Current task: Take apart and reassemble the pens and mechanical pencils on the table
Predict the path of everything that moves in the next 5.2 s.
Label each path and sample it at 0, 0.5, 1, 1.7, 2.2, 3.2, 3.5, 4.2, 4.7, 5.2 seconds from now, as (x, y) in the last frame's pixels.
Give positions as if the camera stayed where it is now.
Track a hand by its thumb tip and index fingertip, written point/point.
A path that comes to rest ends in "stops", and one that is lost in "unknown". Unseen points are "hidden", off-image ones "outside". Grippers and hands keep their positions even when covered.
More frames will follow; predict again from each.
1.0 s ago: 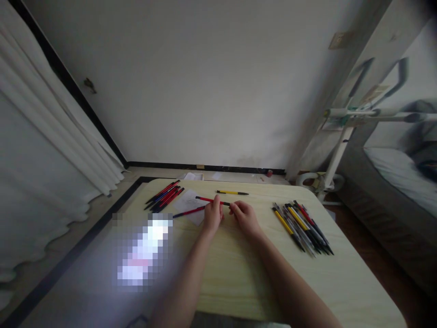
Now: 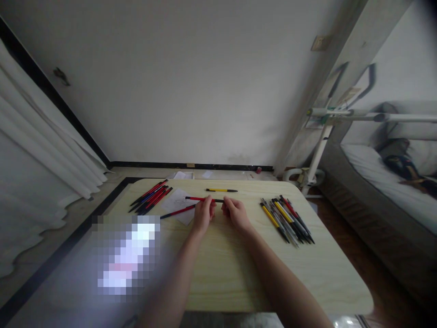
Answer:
right hand: (226, 197)/(223, 210) (225, 198)/(222, 210) (221, 202)/(219, 206) (223, 200)/(221, 210) (221, 201)/(220, 208) (221, 202)/(219, 207) (221, 203)/(220, 201) (223, 200)/(220, 208) (222, 202)/(220, 203) (224, 198)/(220, 209)

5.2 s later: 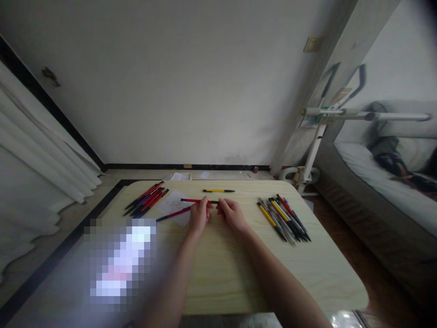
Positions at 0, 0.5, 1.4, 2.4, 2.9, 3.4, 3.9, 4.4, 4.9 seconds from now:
left hand: (207, 198)/(212, 208) (208, 197)/(210, 206) (206, 197)/(210, 207) (207, 199)/(208, 205) (207, 200)/(205, 199) stops

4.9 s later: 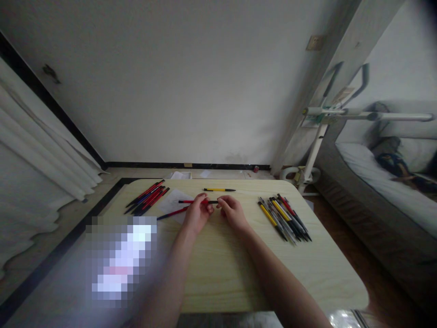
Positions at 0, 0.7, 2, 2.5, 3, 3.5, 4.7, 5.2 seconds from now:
red pen barrel: (193, 201) (197, 198) (197, 196) (196, 194) (197, 194) (197, 193) (196, 192) (193, 192)
left hand: (206, 196)/(207, 195) (210, 197)/(213, 197) (212, 198)/(213, 202) (210, 197)/(211, 201) (211, 197)/(212, 201) (211, 197)/(212, 202) (209, 197)/(209, 203) (204, 195)/(206, 199)

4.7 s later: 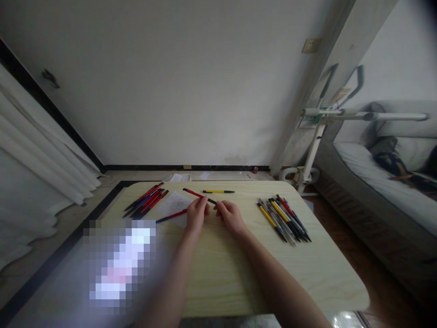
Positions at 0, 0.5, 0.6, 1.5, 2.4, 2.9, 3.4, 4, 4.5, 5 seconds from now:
red pen barrel: (195, 194) (192, 194) (191, 194) (184, 195) (179, 194) (176, 196) (178, 194) (181, 194) (187, 193) (187, 193)
black pen grip tip: (214, 202) (213, 201) (213, 201) (213, 202) (213, 202) (212, 204) (226, 209) (255, 218) (257, 220) (258, 221)
left hand: (208, 199)/(208, 205) (203, 198)/(205, 201) (202, 197)/(204, 201) (196, 196)/(199, 197) (191, 196)/(193, 194) (191, 196)/(194, 198) (192, 195)/(196, 196) (196, 195)/(198, 195) (200, 197)/(204, 198) (201, 197)/(204, 200)
right hand: (219, 202)/(214, 210) (219, 202)/(215, 210) (219, 202)/(215, 210) (220, 202)/(215, 210) (219, 203)/(215, 211) (217, 206)/(215, 212) (231, 212)/(231, 210) (262, 224)/(261, 221) (260, 226)/(263, 222) (225, 211)/(226, 205)

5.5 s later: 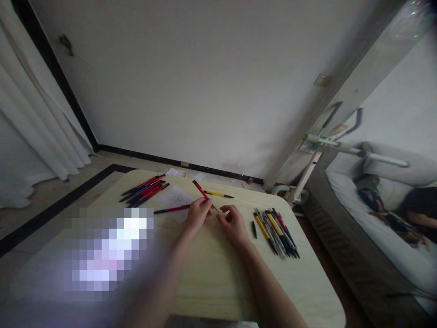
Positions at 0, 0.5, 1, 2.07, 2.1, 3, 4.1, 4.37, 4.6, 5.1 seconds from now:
red pen barrel: (201, 190) (204, 191) (205, 191) (202, 189) (202, 189) (200, 187) (197, 188) (197, 188) (195, 187) (190, 186)
thin pen ink refill: (214, 207) (216, 208) (216, 207) (214, 205) (214, 205) (213, 206) (212, 204) (211, 204) (211, 203) (208, 201)
left hand: (213, 200)/(213, 206) (216, 202)/(215, 207) (217, 202)/(215, 207) (214, 200)/(213, 206) (214, 200)/(212, 206) (212, 198)/(212, 204) (210, 198)/(209, 203) (209, 197)/(209, 203) (208, 196)/(207, 201) (204, 195)/(203, 198)

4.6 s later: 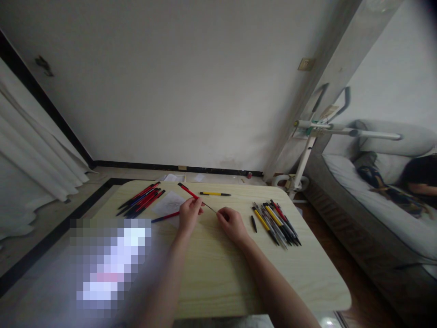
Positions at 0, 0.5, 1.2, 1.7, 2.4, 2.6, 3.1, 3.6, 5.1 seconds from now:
red pen barrel: (188, 191) (183, 191) (183, 191) (185, 190) (185, 190) (185, 190) (189, 192) (200, 193) (192, 192)
small metal pen spring: (215, 211) (215, 211) hidden hidden (213, 220) stops
thin pen ink refill: (206, 205) (203, 203) (204, 203) (205, 204) (203, 203) (203, 203) (207, 205) (214, 209) (212, 208)
left hand: (202, 198)/(203, 203) (198, 197)/(199, 201) (199, 197)/(199, 202) (199, 197)/(199, 201) (198, 198)/(199, 201) (198, 197)/(198, 201) (201, 199)/(202, 202) (212, 203)/(212, 209) (204, 200)/(205, 204)

